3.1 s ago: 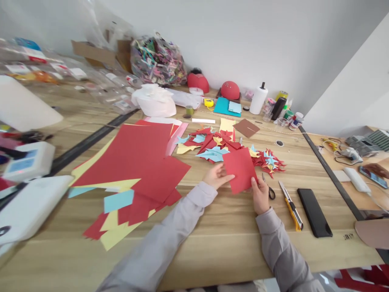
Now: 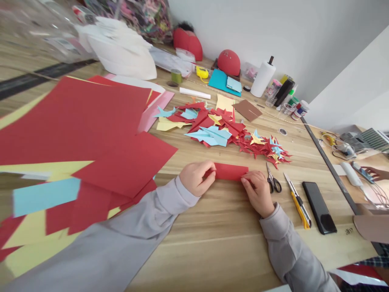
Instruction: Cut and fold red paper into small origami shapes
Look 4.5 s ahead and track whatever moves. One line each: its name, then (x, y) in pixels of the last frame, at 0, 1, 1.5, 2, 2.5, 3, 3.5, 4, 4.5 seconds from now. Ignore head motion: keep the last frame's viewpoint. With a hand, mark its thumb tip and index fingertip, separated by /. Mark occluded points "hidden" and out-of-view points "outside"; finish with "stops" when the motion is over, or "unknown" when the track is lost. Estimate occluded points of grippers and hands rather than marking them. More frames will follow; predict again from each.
small red paper square: (231, 172) (232, 178) (228, 175) (229, 179) (231, 179) (233, 184) stops
left hand: (213, 171)/(214, 173) (223, 180)/(229, 180) (239, 208)/(234, 181) (239, 211)/(236, 184) (239, 212)/(233, 182) (237, 217)/(237, 189) (237, 216)/(236, 189) stops
right hand: (243, 179)/(240, 183) (246, 177)/(243, 182) (247, 176)/(247, 187) (245, 179)/(243, 183) (247, 178)/(248, 174) (251, 183)/(254, 174) stops

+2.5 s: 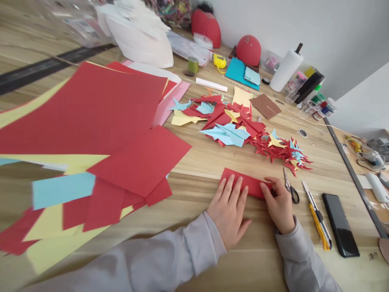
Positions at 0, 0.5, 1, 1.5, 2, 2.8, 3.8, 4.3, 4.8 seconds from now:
left hand: (252, 221)/(247, 187) (250, 226)/(252, 195) (251, 225)/(251, 196) stops
right hand: (263, 185)/(264, 180) (266, 190)/(270, 181) (267, 191)/(269, 181) (267, 190)/(270, 180) (266, 189)/(270, 181) (267, 188)/(276, 180) (269, 190)/(269, 188) (269, 190)/(266, 191) (269, 190)/(265, 191)

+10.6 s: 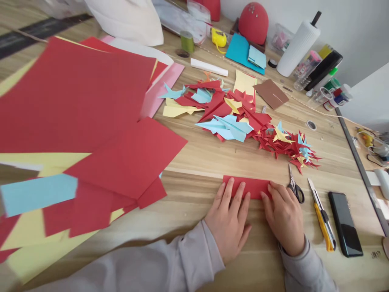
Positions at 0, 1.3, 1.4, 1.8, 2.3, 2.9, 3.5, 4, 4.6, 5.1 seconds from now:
small red paper square: (247, 187) (246, 187) (245, 186) (244, 186) (245, 184) (249, 173) (251, 170) stops
left hand: (254, 226)/(250, 194) (240, 215)/(232, 188) (236, 211)/(230, 186) (233, 202)/(222, 176) (247, 218)/(251, 186) (243, 195)/(251, 179) (245, 194)/(251, 175) (245, 199)/(250, 176) stops
right hand: (264, 194)/(264, 189) (263, 192)/(265, 197) (263, 193)/(264, 198) (262, 194)/(263, 199) (265, 195)/(263, 198) (261, 196)/(259, 198) (258, 199)/(254, 198) (269, 193)/(258, 183) stops

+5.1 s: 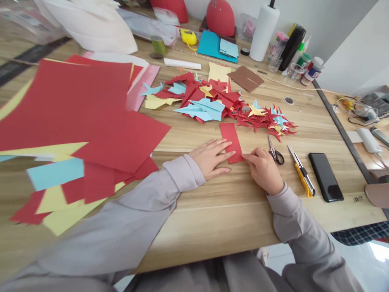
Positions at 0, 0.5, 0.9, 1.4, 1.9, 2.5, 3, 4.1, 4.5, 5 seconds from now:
small red paper square: (232, 143) (231, 143) (231, 143) (233, 143) (232, 140) (229, 153) (230, 148) (225, 150) stops
left hand: (228, 171)/(234, 153) (228, 173)/(235, 153) (223, 181)/(234, 163) (227, 162)/(229, 148) (227, 151)/(231, 145) (225, 149)/(229, 147) (218, 142)/(222, 139) (214, 142)/(221, 141) (214, 144)/(221, 143) (218, 145)/(221, 145)
right hand: (250, 159)/(240, 155) (250, 160)/(240, 157) (250, 160)/(240, 157) (247, 161)/(240, 161) (225, 163)/(227, 151) (243, 150)/(239, 157) (251, 146)/(251, 145) (237, 170)/(230, 171) (217, 165)/(219, 151) (213, 173)/(221, 171)

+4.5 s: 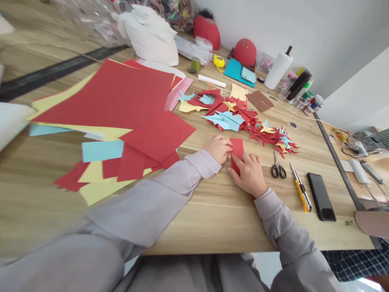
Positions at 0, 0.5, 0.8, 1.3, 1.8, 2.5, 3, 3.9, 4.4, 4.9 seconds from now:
small red paper square: (237, 153) (237, 155) (237, 156) (239, 152) (239, 153) (239, 152) (239, 144) (239, 154) stops
left hand: (227, 151)/(233, 151) (230, 153)/(232, 153) (230, 153)/(233, 153) (233, 157)/(235, 152) (233, 157)/(234, 146) (231, 146)/(234, 142) (232, 145)/(235, 142) (231, 151)/(236, 142) (236, 153)/(235, 147) (225, 142)/(231, 138)
right hand: (229, 169)/(232, 157) (225, 176)/(231, 175) (226, 185)/(234, 190) (234, 170)/(232, 164) (233, 171)/(232, 170) (229, 169)/(232, 160) (231, 152)/(232, 145) (229, 180)/(230, 170) (231, 181)/(230, 174) (234, 177)/(232, 168)

